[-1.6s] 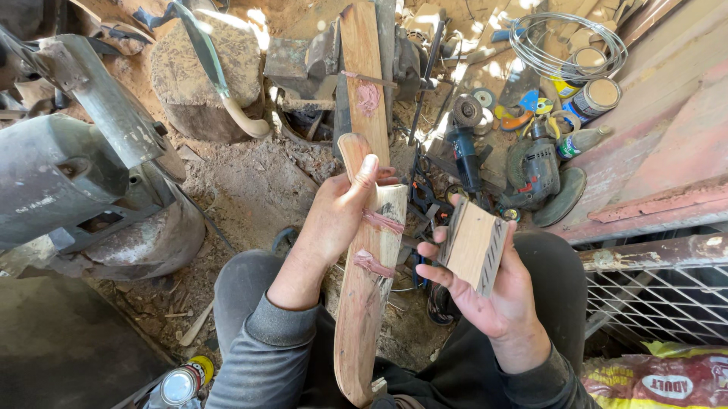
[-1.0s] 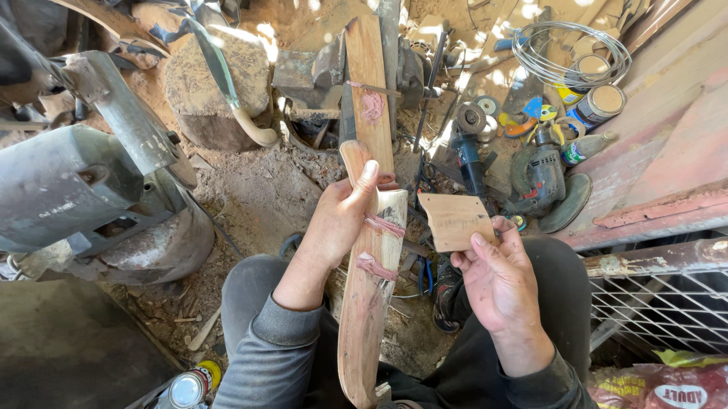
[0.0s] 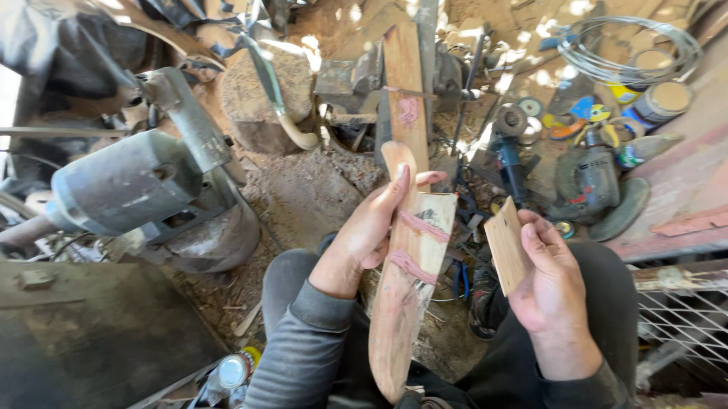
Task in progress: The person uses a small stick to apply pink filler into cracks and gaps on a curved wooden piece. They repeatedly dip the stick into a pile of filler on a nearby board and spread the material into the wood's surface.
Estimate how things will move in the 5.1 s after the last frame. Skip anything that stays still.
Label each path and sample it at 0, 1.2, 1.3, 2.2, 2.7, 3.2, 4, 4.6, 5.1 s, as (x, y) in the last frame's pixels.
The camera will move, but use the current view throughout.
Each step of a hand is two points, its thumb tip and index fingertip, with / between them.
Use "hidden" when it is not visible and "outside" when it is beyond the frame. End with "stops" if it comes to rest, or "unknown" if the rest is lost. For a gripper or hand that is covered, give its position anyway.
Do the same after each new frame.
curved wooden sheath: (404, 278) (390, 291) (388, 292) (392, 287) (395, 292) (393, 291) (397, 310) (410, 301) (427, 285)
small wooden plate: (507, 247) (421, 262) (418, 262) (416, 250) (418, 255) (411, 258) (409, 274) (430, 268) (436, 271)
left hand: (403, 166)/(446, 178) (352, 203)/(402, 200) (352, 204)/(403, 206) (405, 250)/(403, 211) (406, 251)/(401, 211) (404, 252)/(406, 232) (403, 268)/(402, 251) (431, 267)/(419, 243) (422, 255)/(416, 250)
right hand: (525, 229)/(524, 213) (450, 286)/(443, 268) (441, 288)/(436, 272) (436, 275)/(440, 270) (434, 279)/(443, 282) (424, 285)/(437, 284) (429, 282)/(424, 268) (457, 262)/(442, 252) (468, 267)/(459, 237)

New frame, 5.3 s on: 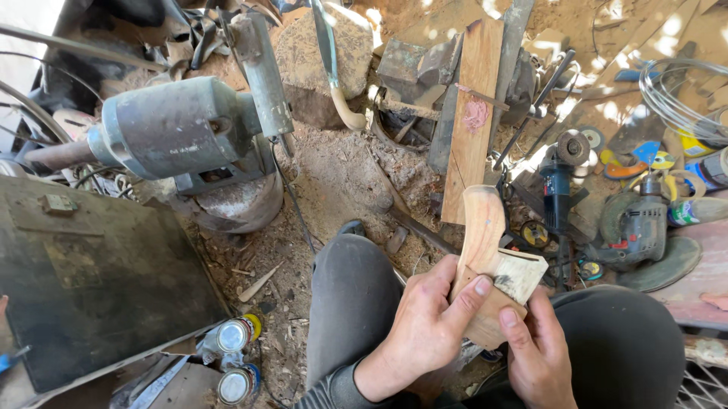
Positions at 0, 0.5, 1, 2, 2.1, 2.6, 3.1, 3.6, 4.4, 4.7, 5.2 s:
curved wooden sheath: (469, 312) (443, 316) (443, 325) (459, 277) (463, 280) (474, 277) (467, 287) (462, 299) (492, 297) (535, 295) (544, 302)
small wooden plate: (491, 309) (466, 288) (454, 286) (466, 208) (471, 210) (494, 210) (495, 217) (497, 225) (527, 251) (566, 257) (585, 263)
left hand: (484, 282)/(476, 281) (466, 259)/(464, 250) (460, 275)/(453, 271) (461, 173)/(489, 188) (465, 174)/(494, 191) (483, 181)/(494, 191) (477, 197)/(494, 208) (483, 203)/(508, 220) (500, 236)/(524, 235) (525, 284)/(550, 248) (534, 302)/(558, 260)
right hand: (510, 312)/(506, 272) (481, 292)/(474, 276) (471, 312)/(470, 290) (506, 309)/(488, 280) (497, 313)/(482, 283) (488, 304)/(480, 278) (496, 310)/(482, 288) (498, 327)/(482, 298) (538, 277)/(558, 239) (571, 279)/(568, 238) (583, 287)/(573, 242)

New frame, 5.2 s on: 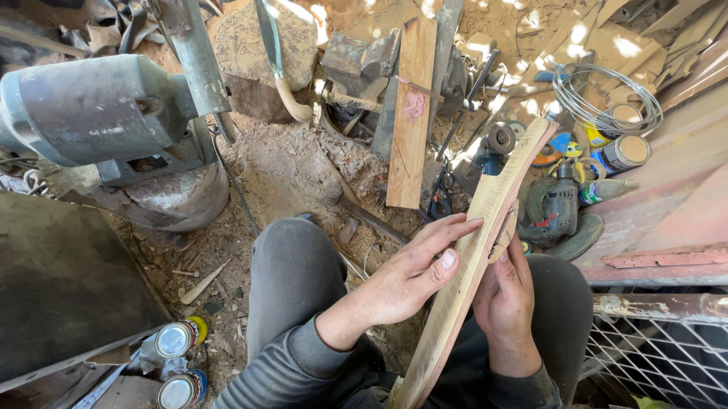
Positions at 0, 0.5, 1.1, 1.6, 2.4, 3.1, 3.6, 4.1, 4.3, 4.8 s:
curved wooden sheath: (469, 264) (463, 258) (458, 261) (404, 272) (347, 243) (351, 230) (345, 237) (346, 231) (346, 234) (385, 228)
small wooden plate: (504, 231) (494, 226) (488, 232) (516, 225) (413, 146) (405, 154) stops
thin applicator stick: (419, 89) (419, 89) (419, 89) (419, 89) (419, 89) (420, 89) (437, 104) (432, 116) stops
left hand: (454, 255)/(477, 222) (478, 300)/(472, 214) (465, 297)/(465, 217) (415, 280)/(423, 220) (360, 236)/(350, 217) (367, 239)/(359, 216) (361, 246)/(353, 220) (342, 224)/(353, 216) (329, 218)/(353, 219) (366, 199)/(388, 203)
right hand: (502, 249)/(495, 212) (502, 243)/(478, 213) (485, 247)/(475, 226) (542, 229)/(510, 207) (428, 114)/(410, 133) (425, 100)/(432, 95) (440, 112)/(439, 108) (433, 120)/(438, 125) (435, 125)/(439, 132) (431, 118)/(440, 121)

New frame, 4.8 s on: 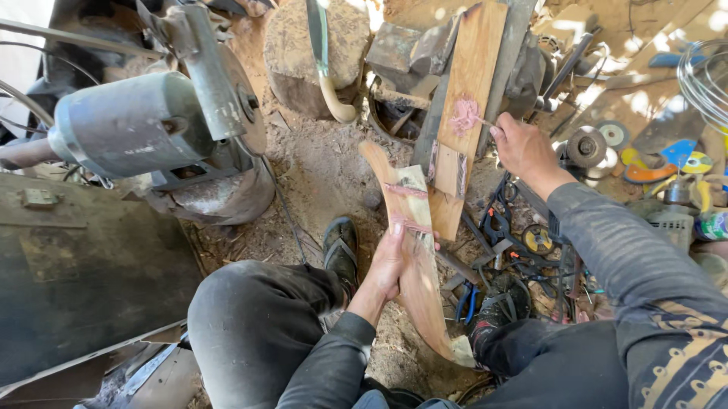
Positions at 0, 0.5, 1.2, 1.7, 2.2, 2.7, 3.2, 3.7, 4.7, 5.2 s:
curved wooden sheath: (417, 252) (424, 250) (424, 259) (411, 262) (413, 263) (412, 264) (412, 261) (420, 273) (395, 291) (408, 264)
thin applicator stick: (485, 122) (479, 132) (436, 268) (422, 285) (430, 284) (431, 291) (440, 297) (461, 250) (489, 152) (472, 120)
left hand: (397, 219)/(426, 222) (403, 224)/(430, 223) (376, 223)/(447, 224) (358, 242)/(430, 227) (358, 233)/(437, 229) (357, 231)/(433, 225) (365, 243)/(436, 229) (372, 243)/(446, 236) (347, 261)/(412, 254) (378, 228)/(419, 231)
right hand: (489, 124)/(500, 126) (479, 135)/(492, 140) (487, 261)/(491, 253) (476, 271)/(484, 259) (491, 268)/(502, 260) (494, 274)/(505, 268) (485, 283)/(492, 273) (509, 245)/(515, 237) (515, 146)/(521, 146) (483, 118)/(491, 120)

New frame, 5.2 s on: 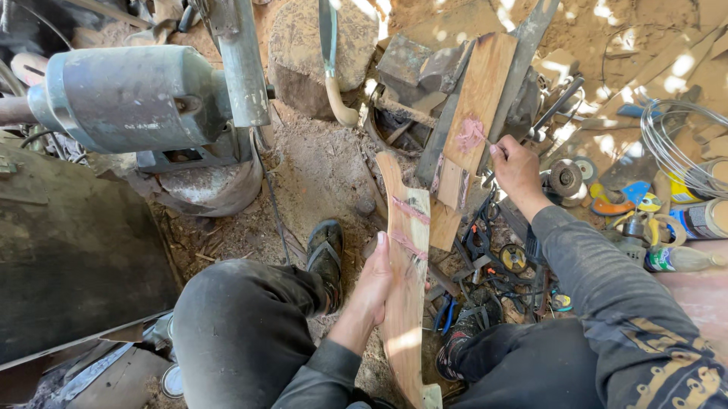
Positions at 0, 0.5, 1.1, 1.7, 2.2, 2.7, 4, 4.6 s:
curved wooden sheath: (406, 273) (404, 265) (407, 261) (406, 261) (435, 274) (439, 279) (443, 282) (445, 283)
thin applicator stick: (488, 141) (484, 143) (475, 147) (482, 179) (471, 252) (476, 267) (490, 267) (486, 276)
left hand: (381, 235)/(417, 241) (382, 222)/(411, 231) (385, 224)/(411, 233) (374, 221)/(415, 229) (401, 229)/(454, 231) (406, 232)/(457, 232) (411, 235)/(459, 235) (411, 237)/(463, 245)
right hand: (487, 140)/(493, 143) (485, 140)/(494, 148) (476, 147)/(487, 154) (490, 175)/(493, 176) (478, 244)/(485, 235) (477, 267)/(481, 260) (497, 275)/(499, 267) (508, 289)/(510, 282)

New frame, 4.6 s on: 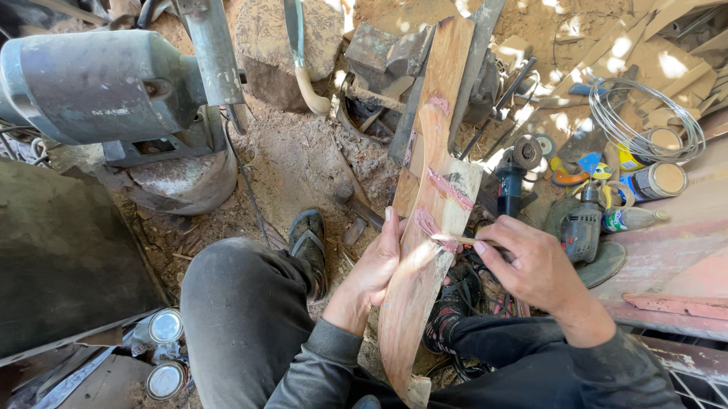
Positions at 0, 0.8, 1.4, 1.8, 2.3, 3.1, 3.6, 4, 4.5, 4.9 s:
curved wooden sheath: (423, 248) (405, 232) (453, 3) (447, 47) (457, 61) stops
thin applicator stick: (460, 239) (474, 238) (585, 138) (543, 145) (485, 169) (457, 115) (455, 150) (448, 158) (453, 173) (444, 158)
left hand: (389, 209)/(438, 214) (363, 189)/(414, 195) (401, 2)/outside (423, 46)/(436, 45) (413, 143)/(394, 97) (411, 189)/(415, 121) (404, 177)/(409, 109) stops
right hand: (481, 248)/(482, 242) (496, 248)/(494, 244) (603, 164)/(595, 169) (562, 164)/(559, 167) (500, 181)/(499, 181) (459, 118)/(461, 119) (465, 160)/(466, 157) (453, 164)/(455, 159) (464, 182)/(465, 181) (455, 168)/(454, 164)

